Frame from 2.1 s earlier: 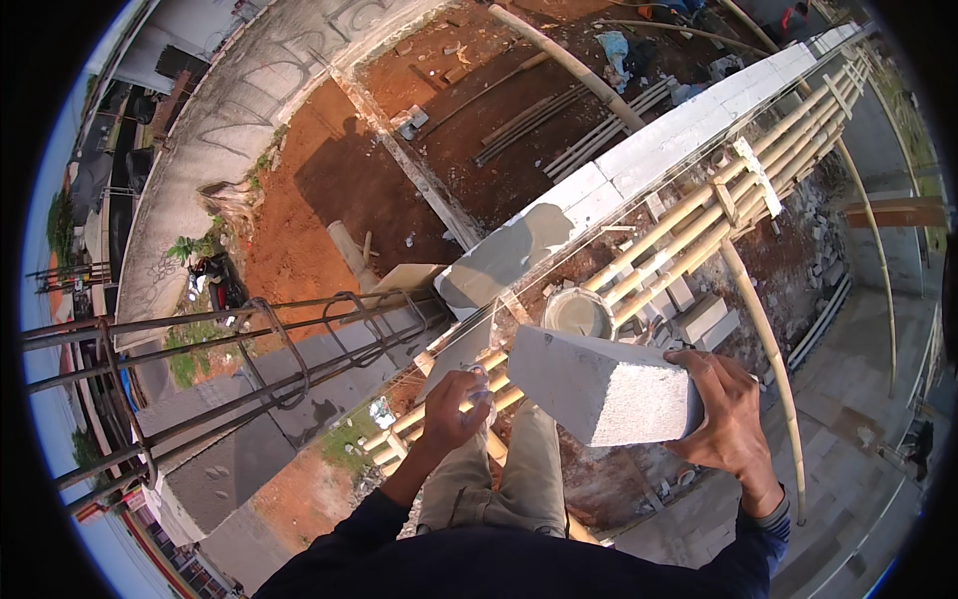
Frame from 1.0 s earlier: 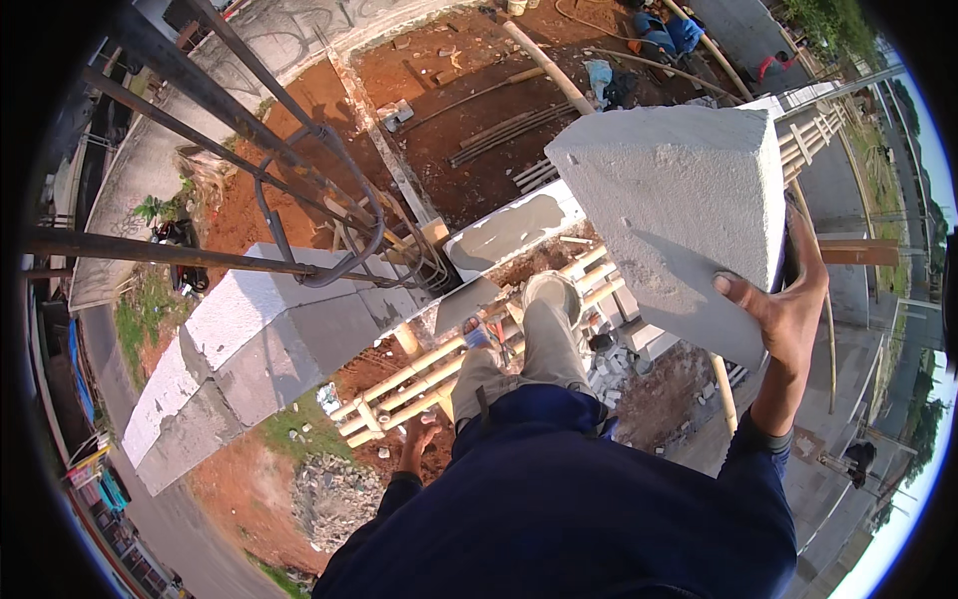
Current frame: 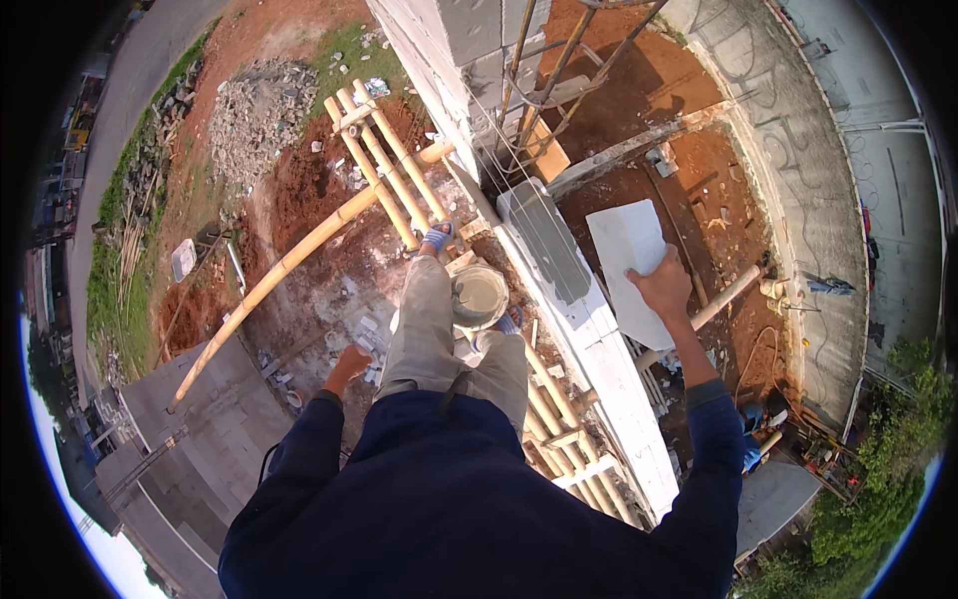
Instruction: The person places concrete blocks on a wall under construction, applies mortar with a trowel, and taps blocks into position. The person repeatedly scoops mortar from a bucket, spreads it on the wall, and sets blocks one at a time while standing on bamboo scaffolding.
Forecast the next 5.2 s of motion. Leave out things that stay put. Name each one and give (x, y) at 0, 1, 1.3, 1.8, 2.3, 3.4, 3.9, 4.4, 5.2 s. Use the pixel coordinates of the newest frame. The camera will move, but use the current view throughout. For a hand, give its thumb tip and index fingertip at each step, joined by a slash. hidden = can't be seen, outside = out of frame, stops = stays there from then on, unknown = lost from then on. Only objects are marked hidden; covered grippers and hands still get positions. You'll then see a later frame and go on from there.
white concrete block: (632, 270) (534, 228) (531, 227) (533, 231) stops
left hand: (377, 359)/(373, 356) (400, 365)/(397, 360) (402, 368)/(399, 364) (400, 365)/(397, 359) (398, 361)/(395, 354) (433, 255)/(430, 247) (393, 369)/(390, 370) (402, 358)/(400, 357) (446, 365)/(444, 362)
right hand: (635, 276)/(671, 250) (535, 238)/(557, 215) (532, 236)/(554, 214) (531, 236)/(554, 217) (532, 240)/(554, 218) (559, 399)/(557, 398) (546, 392)/(535, 399) (568, 407)/(569, 413) (561, 390)/(555, 400)

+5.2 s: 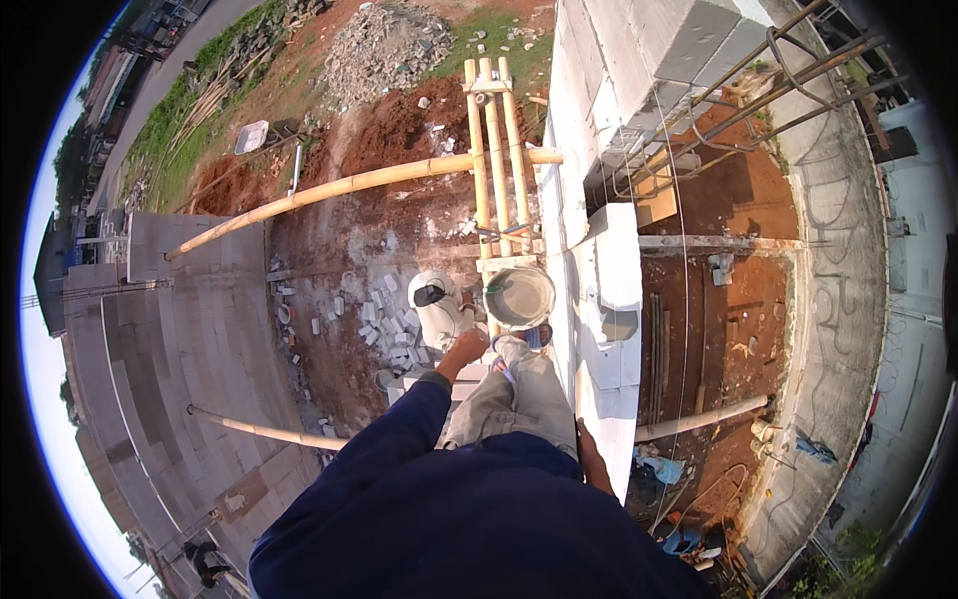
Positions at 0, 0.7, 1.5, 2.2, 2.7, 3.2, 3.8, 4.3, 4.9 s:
claw hammer with orange and black handle: (509, 237) (509, 237) (514, 238) (469, 287) (544, 356) (663, 345) (657, 315) (645, 316) (637, 313)
left hand: (482, 342)/(480, 340) (465, 415)/(464, 413) (550, 385)/(521, 375) (483, 365)/(513, 376) (519, 421)/(522, 410) (605, 280)/(602, 281) (640, 268)/(624, 254) stops
right hand: (571, 421)/(559, 428) (546, 380)/(565, 376) (535, 247)/(534, 241) (507, 312)/(500, 299) (525, 380)/(530, 374) (624, 369)/(618, 375) (623, 349)/(612, 354) (613, 343)/(606, 346) (612, 343)/(607, 345)

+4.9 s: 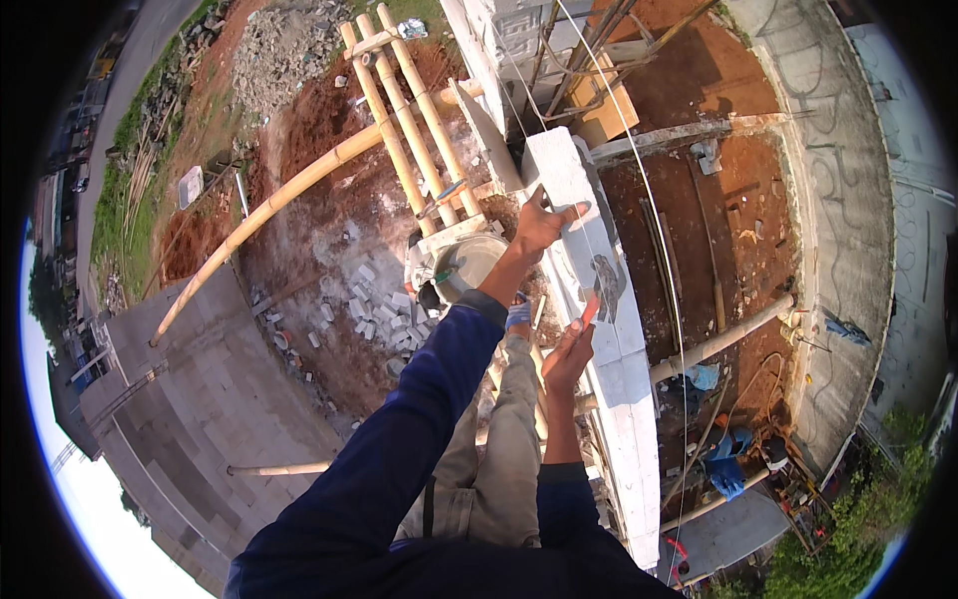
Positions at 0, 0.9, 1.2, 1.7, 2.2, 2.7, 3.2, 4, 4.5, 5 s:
claw hammer with orange and black handle: (591, 308) (589, 306) (589, 307) (586, 357) (609, 323) (598, 312) (610, 304) (599, 303) (596, 299) (591, 303)
right hand: (577, 321)/(572, 319) (576, 321)/(577, 316) (573, 324)/(576, 317) (573, 367)/(565, 376) (596, 338)/(577, 345) (588, 326)/(576, 331) (597, 316)/(582, 327) (591, 317)/(581, 325) (584, 314)/(577, 326) (577, 312)/(569, 321)

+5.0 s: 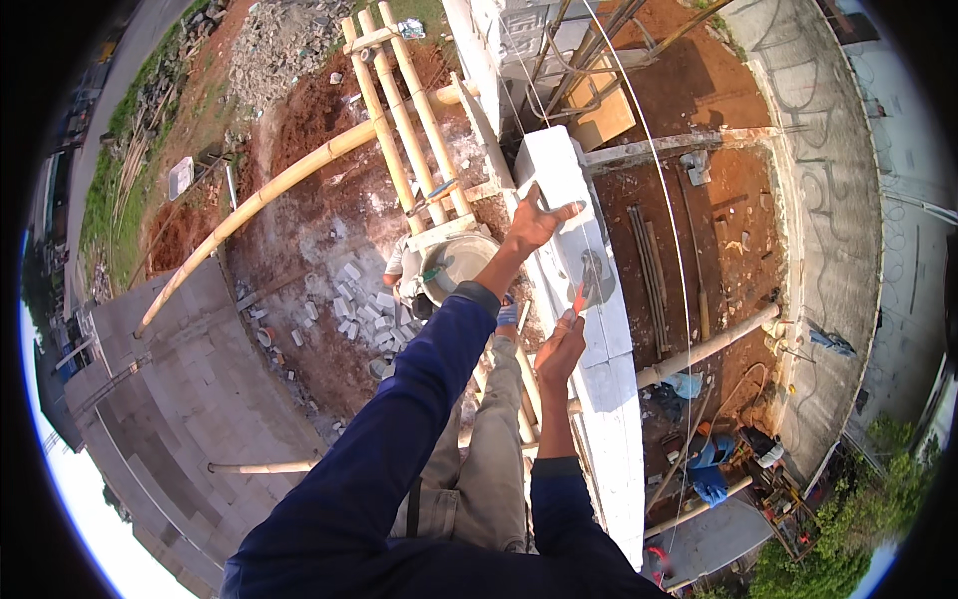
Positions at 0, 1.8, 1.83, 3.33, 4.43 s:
white concrete block: (558, 195) (576, 203) stops
claw hammer with orange and black handle: (579, 302) (487, 277) (480, 270) (445, 211) (445, 211)
oval trowel with green handle: (437, 270) (437, 270) (437, 270) (473, 260) (474, 308)
left hand: (576, 207)/(550, 185) (473, 423)/(445, 408) (473, 421)/(445, 409) (452, 405)/(436, 399) (458, 431)/(441, 419)
right hand: (565, 311)/(557, 320) (495, 319)/(507, 316) (488, 303)/(500, 298) (471, 267)/(475, 262) (462, 333)/(468, 320)

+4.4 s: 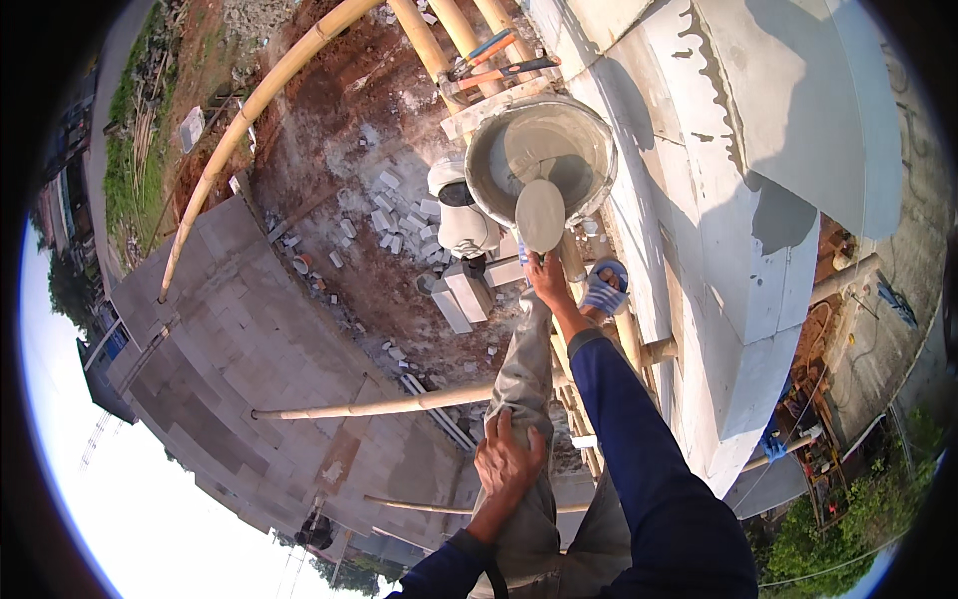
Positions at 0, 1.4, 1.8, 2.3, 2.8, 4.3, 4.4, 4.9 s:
oval trowel with green handle: (539, 225) (615, 204) (634, 78) (644, 65) (659, 107) (687, 132) (685, 119) (714, 53)
left hand: (532, 431)/(506, 411) (521, 412)/(495, 399) stops
right hand: (524, 262)/(532, 242) (590, 255)/(603, 251) (611, 128)/(622, 132) (616, 119)/(624, 126) (633, 160)/(635, 162) (644, 194)/(657, 186) (644, 180)/(655, 173) (653, 135)/(675, 122)

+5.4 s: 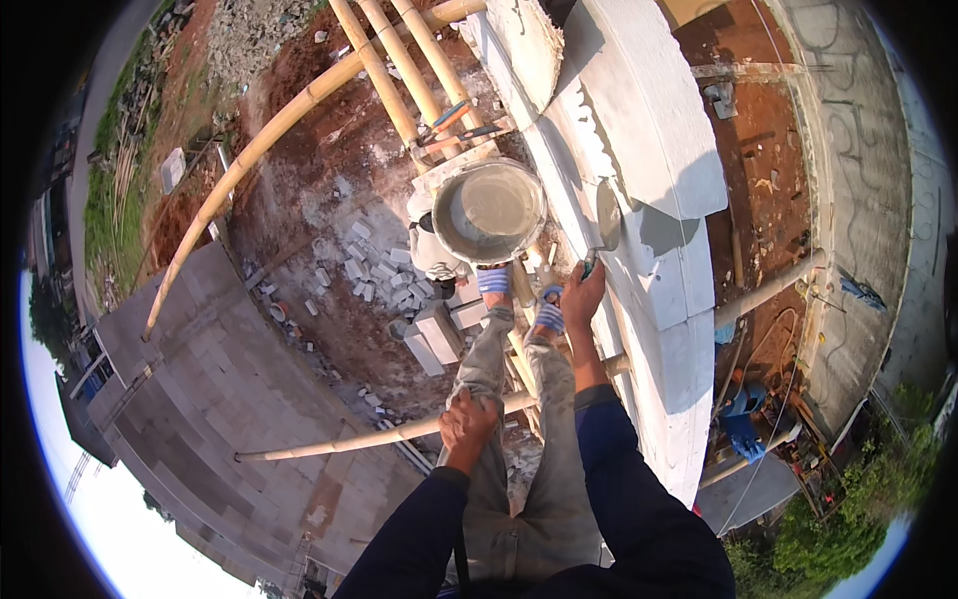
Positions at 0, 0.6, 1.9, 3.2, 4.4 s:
oval trowel with green handle: (606, 223) (590, 126) (637, 360) (658, 451) (659, 462)
left hand: (487, 402)/(466, 392) (483, 400)/(464, 392) (467, 373)/(449, 373) (489, 351)/(466, 328) (498, 354)/(476, 337)
right hand: (579, 265)/(593, 257) (566, 176)/(582, 167) (605, 392)/(603, 395) (633, 442)/(637, 453) (649, 462)/(641, 449)

